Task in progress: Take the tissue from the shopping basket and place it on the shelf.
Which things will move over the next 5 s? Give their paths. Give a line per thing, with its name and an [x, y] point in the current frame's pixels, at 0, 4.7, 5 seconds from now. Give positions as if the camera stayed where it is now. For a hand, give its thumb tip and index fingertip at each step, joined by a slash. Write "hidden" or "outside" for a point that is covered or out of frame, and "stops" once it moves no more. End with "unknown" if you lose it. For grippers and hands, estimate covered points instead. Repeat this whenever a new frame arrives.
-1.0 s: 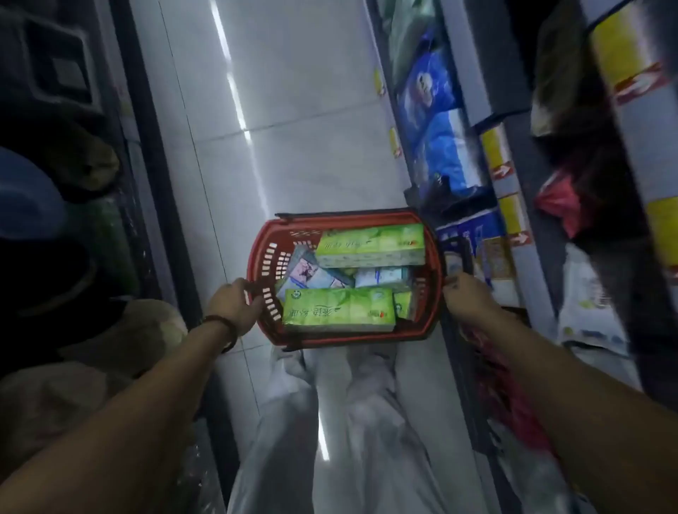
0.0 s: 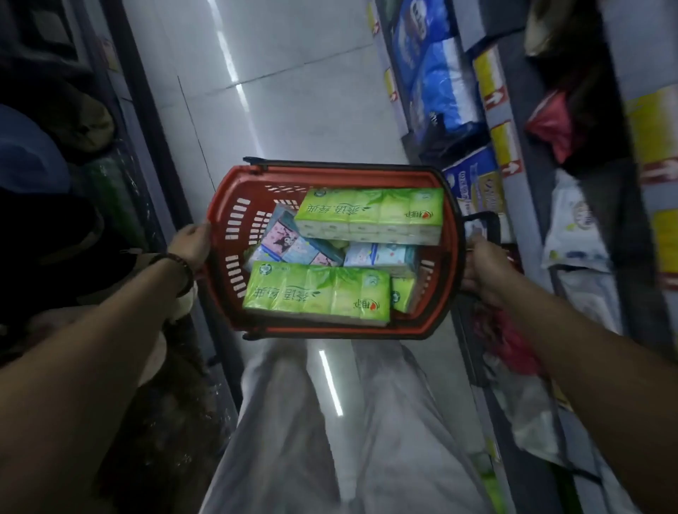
red shopping basket: [334, 250] outside outside
long green tissue pack: [318, 293] outside outside
long green tissue pack: [370, 214] outside outside
blue and pink cartoon tissue pack: [379, 258] outside outside
long green tissue pack: [402, 294] hidden outside
blue and pink cartoon tissue pack: [291, 244] outside outside
left hand: [208, 215]/[219, 236] outside outside
right hand: [477, 229]/[459, 254] outside outside

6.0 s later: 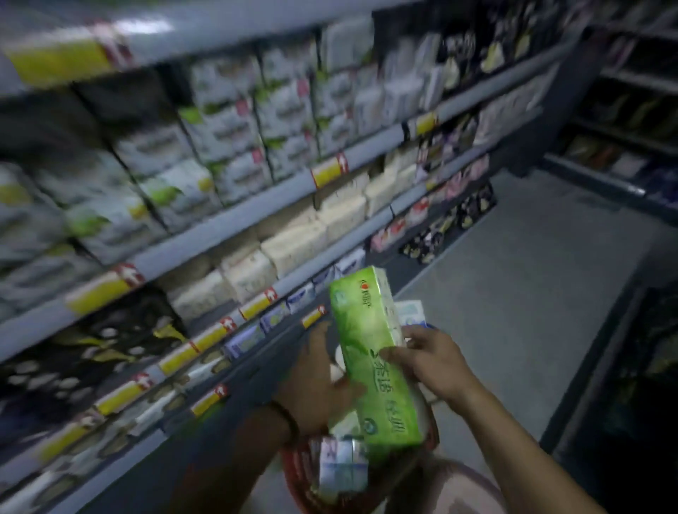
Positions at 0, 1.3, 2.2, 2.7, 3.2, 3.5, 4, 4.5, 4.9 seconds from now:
long green tissue pack: [376, 360] outside outside outside outside stops
left hand: [370, 382]/[334, 321] outside outside outside [56, 21]/[47, 26] [319, 306]/[309, 307] [344, 419]/[332, 426] [332, 425]/[328, 427] [331, 381]/[333, 371]
right hand: [383, 356]/[384, 346] outside outside outside outside [338, 272]/[350, 288] [367, 425]/[369, 430] [346, 398]/[364, 416] [354, 401]/[368, 407]

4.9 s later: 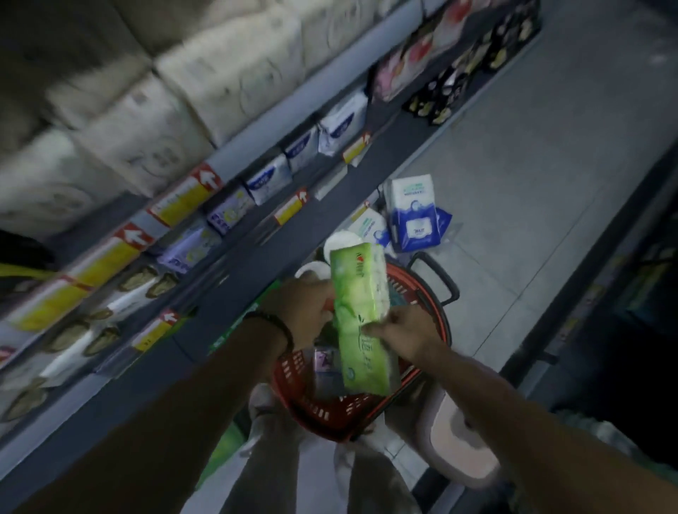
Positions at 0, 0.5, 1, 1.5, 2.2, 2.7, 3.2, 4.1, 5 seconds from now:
long green tissue pack: [363, 318] [286, 269] hidden hidden hidden hidden hidden hidden hidden
blue and pink cartoon tissue pack: [388, 317] [388, 317] hidden hidden hidden hidden hidden [384, 304] [371, 297]
left hand: [328, 312]/[330, 296] [117, 204]/[161, 10] unknown
right hand: [361, 333]/[379, 336] [291, 267]/[323, 153] unknown

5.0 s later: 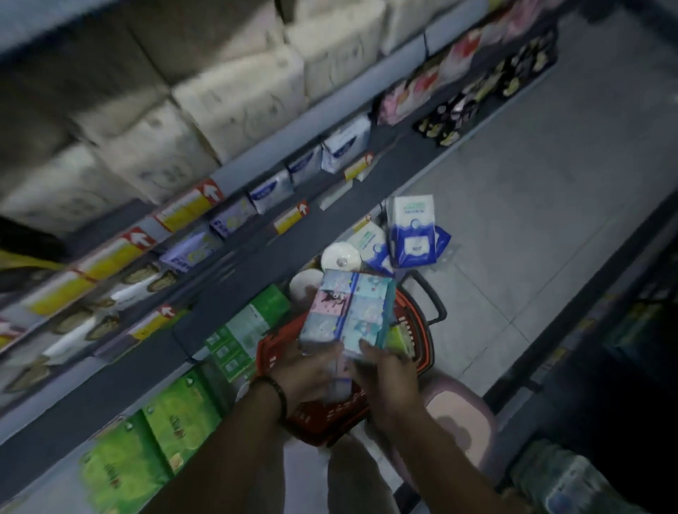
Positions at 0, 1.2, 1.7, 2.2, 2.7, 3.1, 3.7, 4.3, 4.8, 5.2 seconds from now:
long green tissue pack: [398, 340] [398, 340] [398, 340] [398, 340] [398, 340] [398, 340] [398, 340] [398, 340] [378, 341] [382, 349]

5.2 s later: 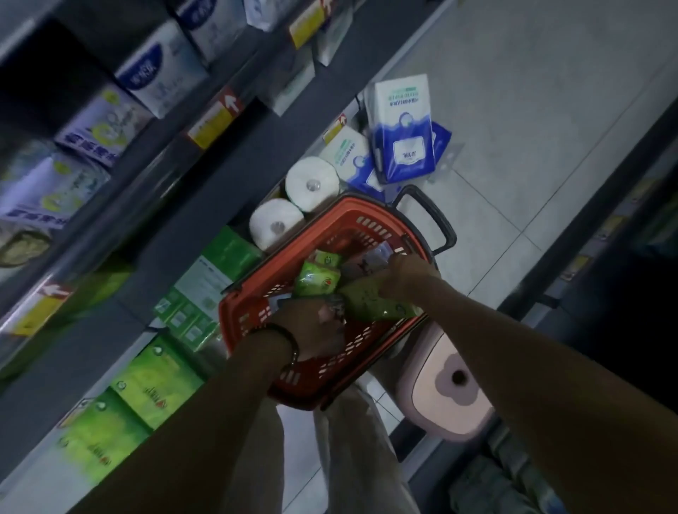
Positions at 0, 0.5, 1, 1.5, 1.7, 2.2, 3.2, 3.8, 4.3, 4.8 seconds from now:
long green tissue pack: [376, 299] [410, 256] hidden hidden hidden hidden hidden hidden hidden hidden
blue and pink cartoon tissue pack: [307, 309] [307, 309] [307, 309] [307, 309] [307, 309] [307, 309] [307, 309] [307, 309] [302, 325] [295, 294]
long green tissue pack: [319, 274] [319, 274] [319, 274] [319, 274] [319, 274] [319, 274] [319, 274] [319, 274] [319, 274] [284, 346]
left hand: [340, 325]/[328, 324] [284, 315]/[276, 194] unknown
right hand: [385, 289]/[390, 269] [492, 220]/[479, 154] unknown

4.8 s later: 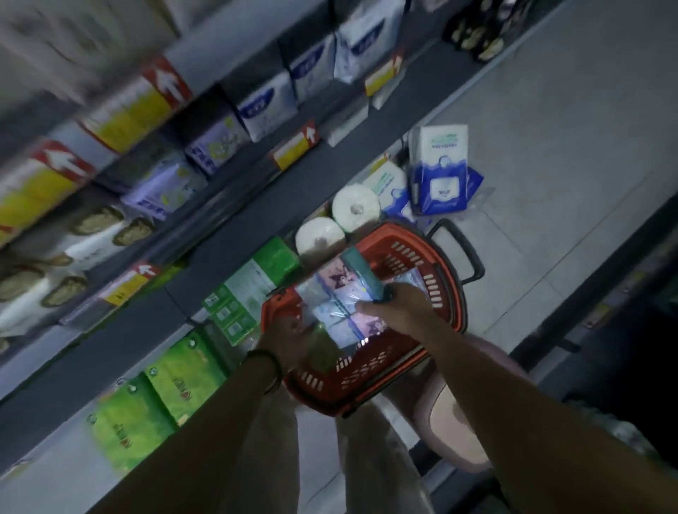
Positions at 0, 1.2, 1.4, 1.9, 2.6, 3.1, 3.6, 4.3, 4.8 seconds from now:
long green tissue pack: [321, 348] hidden hidden hidden hidden hidden hidden [317, 431] [341, 313]

